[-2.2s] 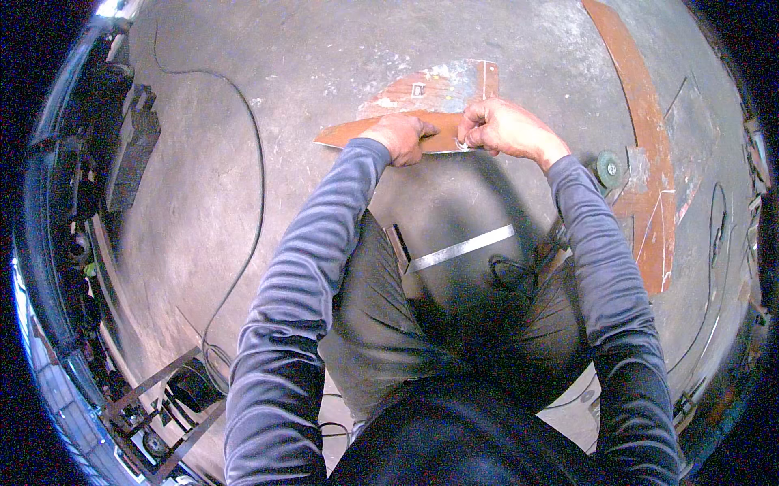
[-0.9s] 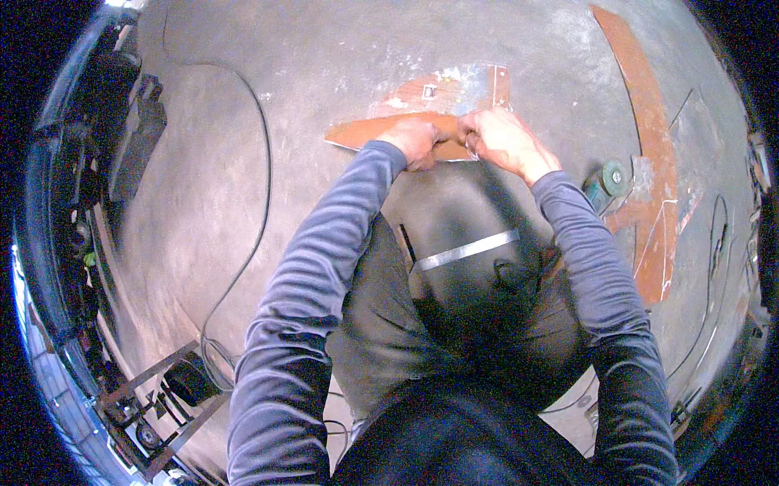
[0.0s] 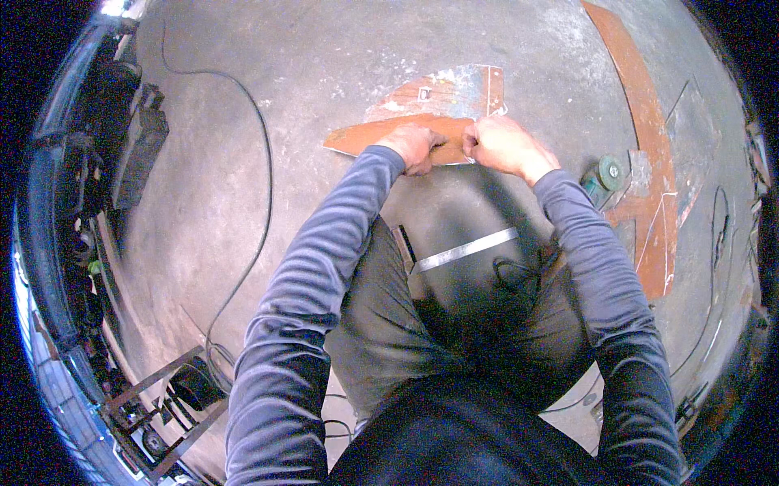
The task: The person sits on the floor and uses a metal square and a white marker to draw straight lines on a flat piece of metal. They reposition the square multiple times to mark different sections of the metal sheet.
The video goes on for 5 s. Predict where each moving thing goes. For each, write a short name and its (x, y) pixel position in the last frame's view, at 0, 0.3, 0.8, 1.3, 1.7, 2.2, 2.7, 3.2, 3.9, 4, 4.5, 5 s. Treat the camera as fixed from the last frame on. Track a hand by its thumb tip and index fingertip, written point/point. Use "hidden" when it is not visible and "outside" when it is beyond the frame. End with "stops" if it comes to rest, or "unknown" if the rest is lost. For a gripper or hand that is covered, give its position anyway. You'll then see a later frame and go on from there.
orange metal sheet with tapered end: (392, 132) (422, 128) (420, 132) (431, 159) (425, 158) stops
steel try square: (465, 249) (465, 249) (465, 249) (465, 249) (465, 249) (463, 247) (463, 234) (442, 210) stops
small white chalk marker: hidden hidden hidden hidden hidden hidden hidden hidden (498, 88) (497, 88) (504, 82) (563, 109)
left hand: (419, 160)/(443, 140) (413, 142)/(434, 128) (427, 153)/(440, 137) (456, 210)/(453, 209) (465, 238)/(463, 233) (475, 238)/(473, 230) (477, 234)/(473, 216) (457, 205)/(456, 193) stops
right hand: (475, 147)/(471, 143) (488, 104)/(480, 98) (520, 84)/(508, 76) (530, 83)/(516, 75) (524, 81)/(512, 73) (516, 85)/(507, 76) (511, 85)/(499, 76) (511, 87)/(504, 79) (505, 92)/(501, 83) (504, 92)/(500, 83) (510, 85)/(504, 78) (565, 119)/(560, 111)

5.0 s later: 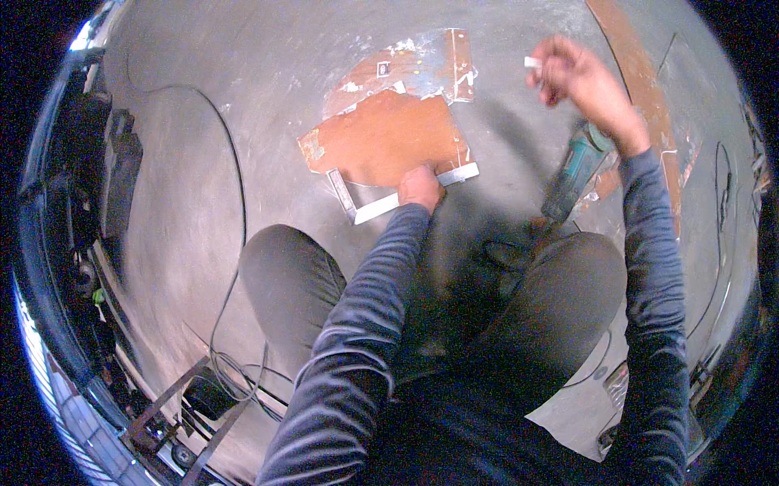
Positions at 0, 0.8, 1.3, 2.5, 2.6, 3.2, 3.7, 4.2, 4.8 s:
steel try square: (416, 193) (415, 196) (414, 196) (411, 197) (413, 196) (399, 162) (378, 117) (381, 115) (416, 190)
small white chalk marker: (532, 62) (488, 174) (467, 182) (463, 147) (473, 154) (492, 165) (488, 168) (493, 168) (497, 167)
left hand: (433, 183)/(434, 173) (430, 184)/(435, 172) (432, 184)/(433, 173) (429, 183)/(432, 176) (430, 182)/(432, 173) (417, 155)/(413, 147) (399, 111)/(396, 100) (403, 108)/(398, 98) (435, 185)/(433, 176)
right hand: (536, 72)/(530, 65) (487, 179)/(487, 176) (473, 184)/(476, 179) (468, 158)/(469, 153) (478, 159)/(480, 156) (492, 171)/(494, 168) stops

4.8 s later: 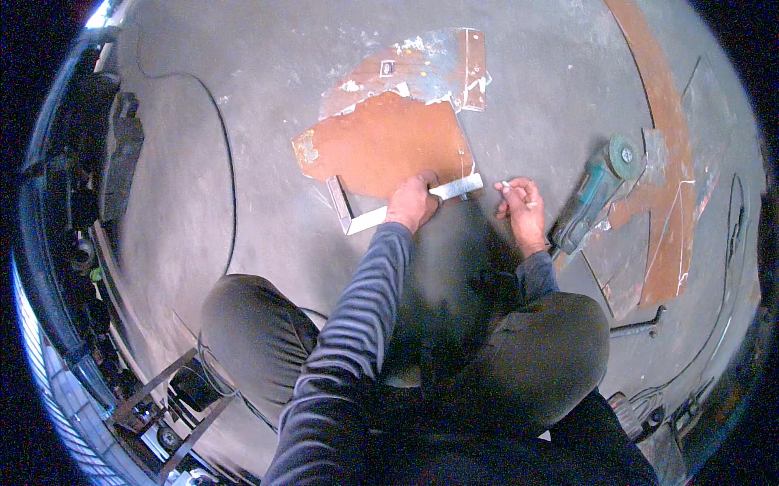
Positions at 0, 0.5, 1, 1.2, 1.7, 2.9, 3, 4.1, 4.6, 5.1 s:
steel try square: (415, 203) (412, 205) (412, 206) (413, 206) (404, 174) (384, 121) stops
small white chalk marker: (505, 185) (492, 191) (489, 194) (489, 194) (490, 190) (496, 193) (496, 194) (450, 111) (444, 108) (457, 95)
left hand: (436, 199)/(435, 189) (430, 201)/(433, 191) (430, 201)/(432, 191) (434, 199)/(433, 190) (426, 168)/(420, 158) (408, 115)/(405, 102) (408, 115)/(405, 102) (406, 110)/(408, 98) stops
right hand: (505, 187)/(507, 185) (491, 195)/(495, 193) (490, 196)/(492, 193) (491, 198)/(492, 195) (487, 195)/(493, 195) (497, 198)/(500, 197) (497, 198)/(500, 197) (457, 115)/(461, 110) (445, 111)/(449, 102) (442, 105)/(442, 102)

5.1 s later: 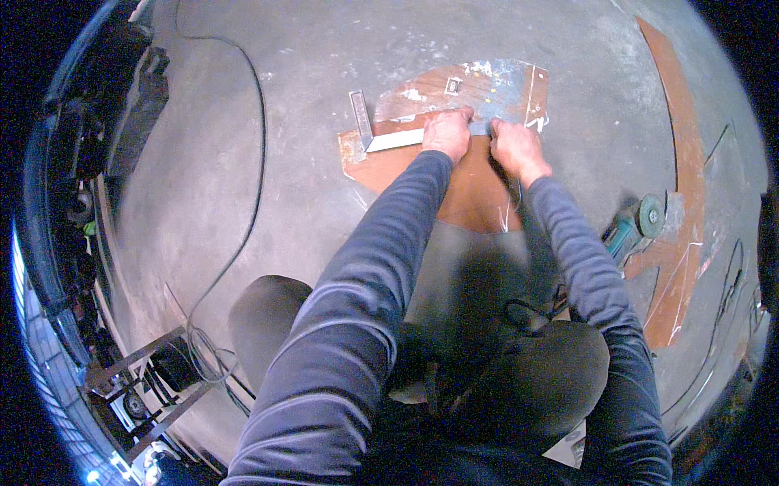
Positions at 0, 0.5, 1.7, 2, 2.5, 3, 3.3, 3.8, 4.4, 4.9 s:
steel try square: (431, 135) (427, 137) (486, 174) (483, 175) (484, 174) (489, 184) (485, 182) (486, 181) (488, 173) (486, 170)
small white chalk marker: (524, 136) (599, 134) hidden hidden hidden hidden hidden hidden hidden hidden
left hand: (457, 129)/(462, 120) (450, 125)/(452, 121) (477, 184)/(474, 142) (477, 182)/(472, 142) (473, 175)/(473, 143) (480, 183)/(472, 137) (481, 187)/(470, 133) (480, 186)/(472, 133) (483, 178)/(475, 131) (476, 171)/(478, 131)
right hand: (492, 136)/(492, 132) (611, 146)/(601, 143) (479, 248)/(478, 240) (482, 251)/(480, 240) (476, 244)/(474, 236) (468, 253)/(463, 247) (462, 248)/(461, 243) (475, 253)/(472, 243) (477, 243)/(474, 235) (475, 240)/(469, 232)

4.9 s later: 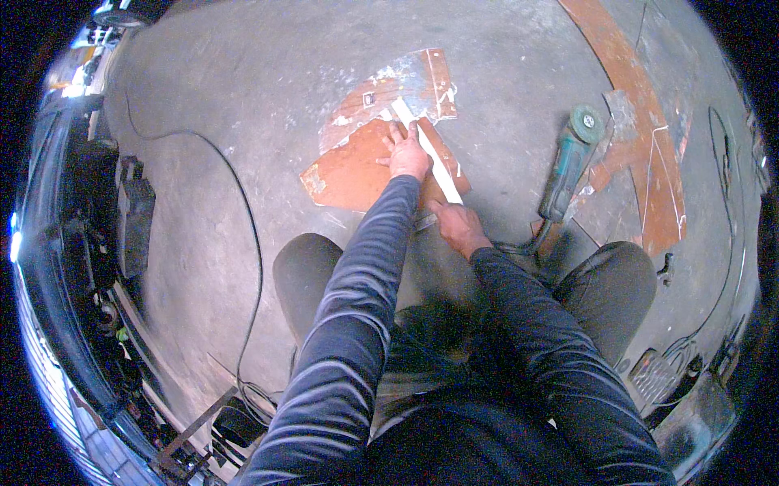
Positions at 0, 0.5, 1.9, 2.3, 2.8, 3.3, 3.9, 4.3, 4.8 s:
right hand: (444, 214)/(437, 209) (444, 215)/(437, 210) (451, 205)/(468, 198) (451, 211)/(467, 198) (448, 220)/(439, 205) stops

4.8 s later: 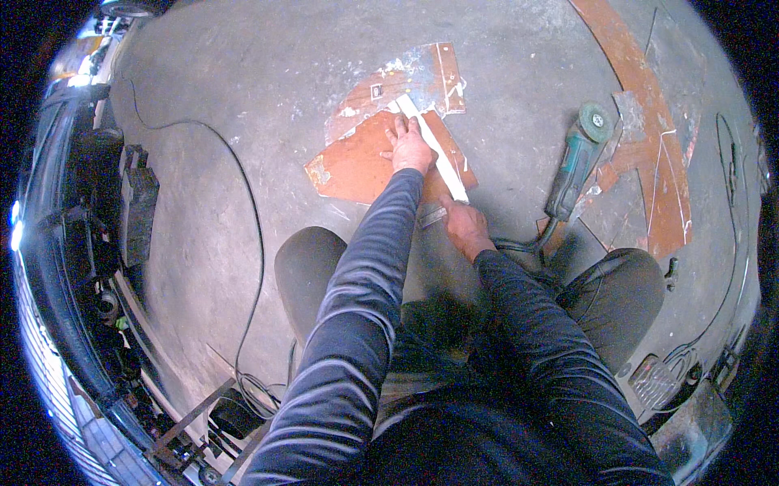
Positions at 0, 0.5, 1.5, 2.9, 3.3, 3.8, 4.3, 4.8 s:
small white chalk marker: hidden hidden (466, 173) hidden hidden hidden (452, 137) (432, 115)
right hand: (449, 216)/(446, 203) (450, 216)/(447, 203) (468, 172)/(465, 166) (449, 152)/(444, 147) (449, 152)/(444, 146) (448, 151)/(445, 146) (454, 136)/(451, 130) (436, 115)/(439, 112)

